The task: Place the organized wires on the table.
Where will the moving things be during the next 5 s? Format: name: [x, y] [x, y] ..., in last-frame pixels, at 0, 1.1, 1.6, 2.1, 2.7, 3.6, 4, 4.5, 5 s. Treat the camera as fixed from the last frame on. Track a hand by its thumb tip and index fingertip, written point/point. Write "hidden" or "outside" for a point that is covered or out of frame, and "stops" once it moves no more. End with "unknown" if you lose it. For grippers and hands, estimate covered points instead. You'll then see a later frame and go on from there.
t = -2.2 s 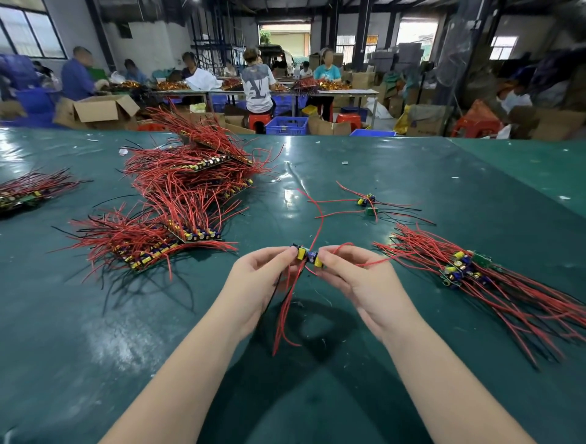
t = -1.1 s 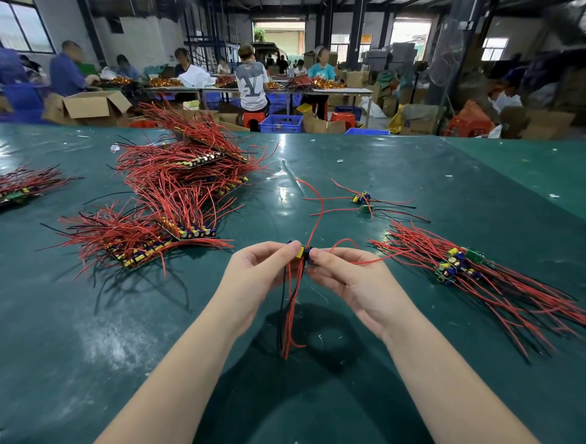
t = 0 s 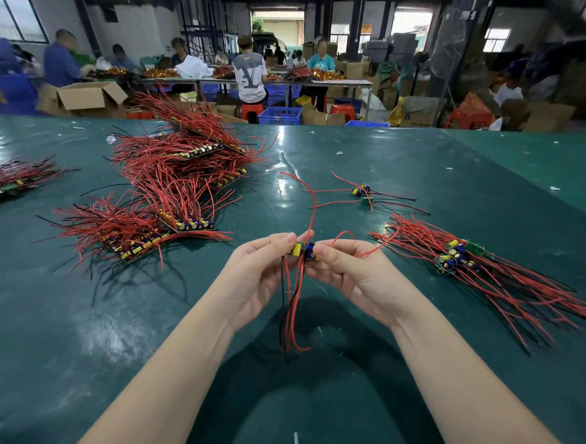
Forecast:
small circuit board with red and black wires: [310, 250] [325, 234] [304, 239] [299, 237] [299, 244] [295, 246] [303, 248] [300, 248] [286, 248]
small circuit board with red and black wires: [297, 249] hidden [203, 257] stops
left hand: [292, 237]/[309, 240] [256, 243]/[259, 208] [308, 247]/[308, 232] [292, 241]/[299, 227] [296, 242]/[300, 236] [299, 247]/[303, 245] [308, 252]/[310, 245] [304, 252]/[310, 243] [298, 251]/[304, 247]
right hand: [317, 250]/[304, 250] [328, 234]/[319, 234] [312, 245]/[307, 242] [316, 243]/[310, 234] [305, 252]/[312, 245] [311, 250]/[315, 245] [317, 248]/[324, 245] [316, 250]/[322, 246] [319, 247]/[317, 238]

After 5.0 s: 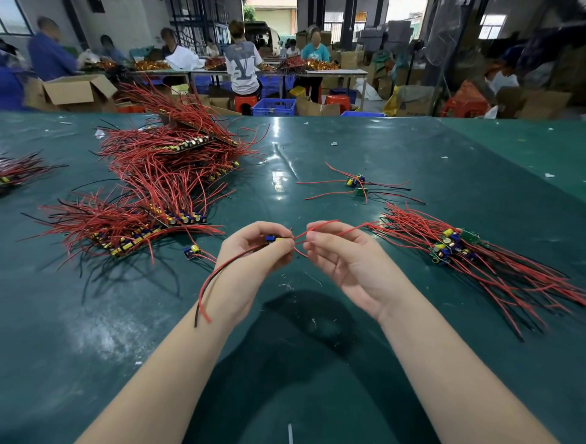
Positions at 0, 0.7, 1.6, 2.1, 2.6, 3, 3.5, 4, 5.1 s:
small circuit board with red and black wires: [277, 240] [277, 240] [270, 237] [269, 239] [264, 236] [260, 235] [263, 236] [268, 239] [257, 245]
left hand: [290, 243]/[295, 238] [295, 244]/[296, 237] [284, 240]/[286, 230] [284, 243]/[287, 233] [279, 238]/[281, 229] [273, 236]/[275, 227] [276, 238]/[279, 229] [283, 242]/[285, 234] [277, 243]/[273, 241]
right hand: [310, 238]/[308, 229] [314, 239]/[317, 237] [324, 237]/[329, 233] [341, 214]/[341, 213] [341, 225]/[337, 223] [345, 215]/[338, 211] [349, 217]/[337, 215] [344, 237]/[328, 236] [335, 229]/[324, 227]

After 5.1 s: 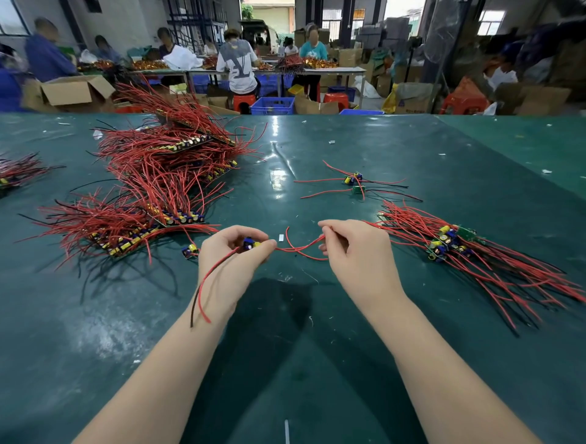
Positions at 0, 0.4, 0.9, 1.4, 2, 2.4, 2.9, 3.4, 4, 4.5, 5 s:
small circuit board with red and black wires: [253, 244] [244, 242] [244, 241] [251, 242] [265, 243] [267, 244] [266, 245] [260, 239] [264, 232] [273, 226] [274, 228]
left hand: [273, 242]/[269, 240] [264, 237]/[259, 236] [264, 236]/[256, 235] [273, 235]/[267, 236] [267, 242]/[274, 235] [271, 242]/[273, 238] [274, 241]/[277, 238] [273, 233]/[273, 230] [262, 222]/[273, 221] [269, 227]/[273, 219] [269, 228]/[274, 222]
right hand: [330, 228]/[319, 226] [321, 223]/[308, 222] [324, 236]/[317, 233] [333, 219]/[321, 218] [313, 220]/[299, 221] [316, 229]/[304, 225] [318, 233]/[314, 241] [333, 231]/[324, 233] [349, 216]/[340, 214] [351, 201]/[340, 207] [346, 208]/[346, 205]

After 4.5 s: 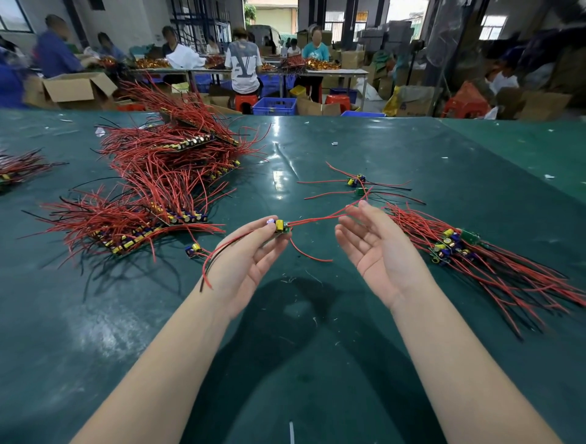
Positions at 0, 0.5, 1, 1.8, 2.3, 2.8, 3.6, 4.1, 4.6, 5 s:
small circuit board with red and black wires: [279, 226] [280, 228] [271, 225] [268, 228] [263, 223] [266, 225] [275, 229] [275, 232] [284, 223] [301, 237]
left hand: [275, 227]/[279, 219] [275, 228]/[280, 222] [266, 225]/[270, 220] [263, 227]/[268, 220] [258, 224]/[262, 219] [260, 226]/[264, 221] [269, 229]/[273, 224] [270, 235]/[276, 228] [275, 224]/[288, 221] [289, 235]/[296, 231]
right hand: [357, 202]/[346, 208] [352, 209]/[353, 206] [367, 203]/[366, 204] [357, 213]/[362, 207] [362, 214]/[364, 212] [362, 218]/[363, 216] [369, 205]/[366, 202] [363, 237]/[367, 230] [342, 216]/[329, 217] [308, 240]/[303, 234]

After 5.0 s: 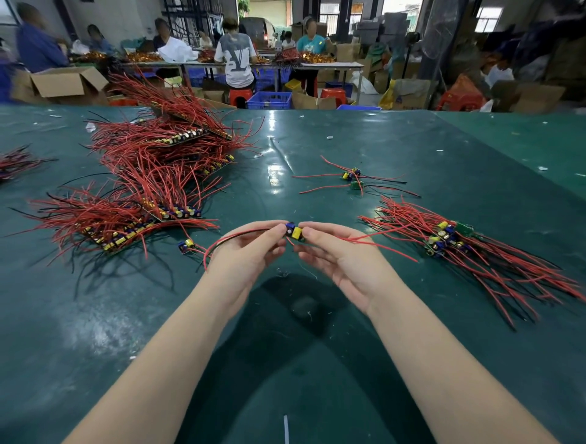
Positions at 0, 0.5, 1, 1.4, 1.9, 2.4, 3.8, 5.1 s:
small circuit board with red and black wires: [294, 231] [298, 234] [297, 232] [291, 238] [285, 240] [296, 232] [302, 235] [318, 231]
left hand: [282, 229]/[289, 225] [283, 232]/[288, 232] [273, 225]/[283, 221] [278, 232]/[279, 237] [274, 231]/[275, 224] [258, 215]/[270, 218] [233, 215]/[234, 212] [244, 208]/[248, 205]
right hand: [301, 234]/[297, 228] [297, 240]/[298, 231] [296, 242]/[295, 229] [290, 248]/[288, 233] [285, 249]/[282, 236] [295, 239]/[292, 231] [301, 242]/[301, 233] [313, 235]/[315, 224]

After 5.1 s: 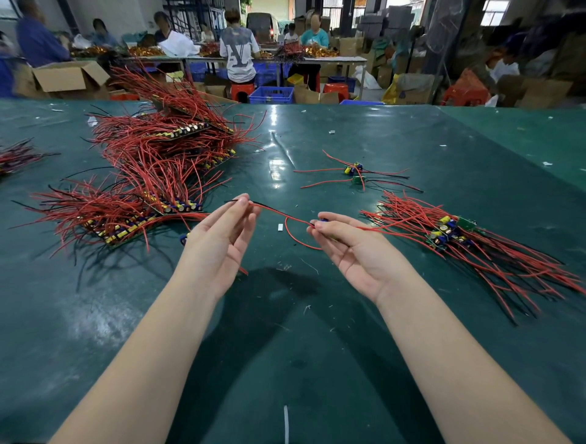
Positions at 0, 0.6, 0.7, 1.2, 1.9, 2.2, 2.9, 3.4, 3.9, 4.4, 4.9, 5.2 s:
small circuit board with red and black wires: [320, 224] [330, 225] [332, 223] [337, 216] [318, 228] [315, 230] [331, 226] [337, 223] [338, 222] [336, 219] [329, 222] [325, 223]
left hand: [245, 201]/[250, 198] [254, 211]/[257, 208] [256, 210]/[259, 208] [227, 185]/[253, 197] [252, 204]/[268, 198] [248, 207]/[259, 201] [251, 203]/[264, 205] [254, 203]/[258, 202] [254, 201]/[262, 208] [254, 197]/[259, 203] [262, 204]/[266, 211] [260, 207]/[266, 216]
right hand: [315, 229]/[317, 217] [322, 223]/[331, 216] [324, 221]/[335, 216] [331, 215]/[349, 210] [309, 229]/[325, 221] [306, 233]/[322, 224] [321, 226]/[336, 217] [328, 223]/[342, 214] [333, 223]/[346, 212] [328, 220]/[342, 209] [323, 223]/[334, 213] [320, 226]/[330, 214]

